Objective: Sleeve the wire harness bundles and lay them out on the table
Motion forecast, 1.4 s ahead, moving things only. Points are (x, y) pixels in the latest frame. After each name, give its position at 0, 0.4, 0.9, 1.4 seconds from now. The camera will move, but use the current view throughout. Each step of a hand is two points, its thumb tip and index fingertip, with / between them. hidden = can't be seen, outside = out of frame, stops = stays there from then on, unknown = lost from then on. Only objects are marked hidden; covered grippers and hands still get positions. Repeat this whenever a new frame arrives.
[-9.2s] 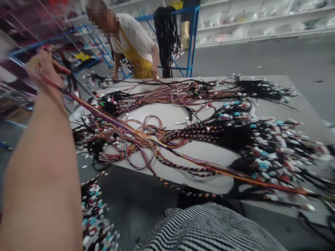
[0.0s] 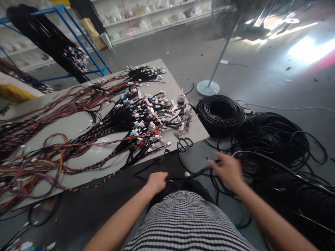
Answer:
black sleeve tubing: (186, 177) (185, 181) (168, 173) (184, 140)
left hand: (162, 181)/(164, 179) (136, 184)/(138, 184) (158, 174)/(159, 173) (176, 144)/(178, 144)
right hand: (214, 164)/(216, 169) (231, 168)/(236, 170) (177, 176)/(176, 172) (185, 141)/(181, 140)

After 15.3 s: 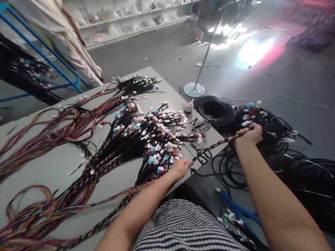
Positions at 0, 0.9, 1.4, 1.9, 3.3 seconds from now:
multicolored wire harness with connectors: (160, 179) (175, 144) (180, 139) (183, 137) (185, 136)
thin metal threading tool: hidden hidden (187, 150) (208, 139) (196, 130)
left hand: (191, 159)/(193, 164) (196, 128)/(195, 128) (195, 128)/(193, 130) (194, 128)/(193, 129) (193, 122)/(191, 131)
right hand: (251, 125)/(253, 128) (192, 148)/(192, 148) (190, 153)/(188, 152) (214, 141)/(210, 143) (198, 129)/(198, 131)

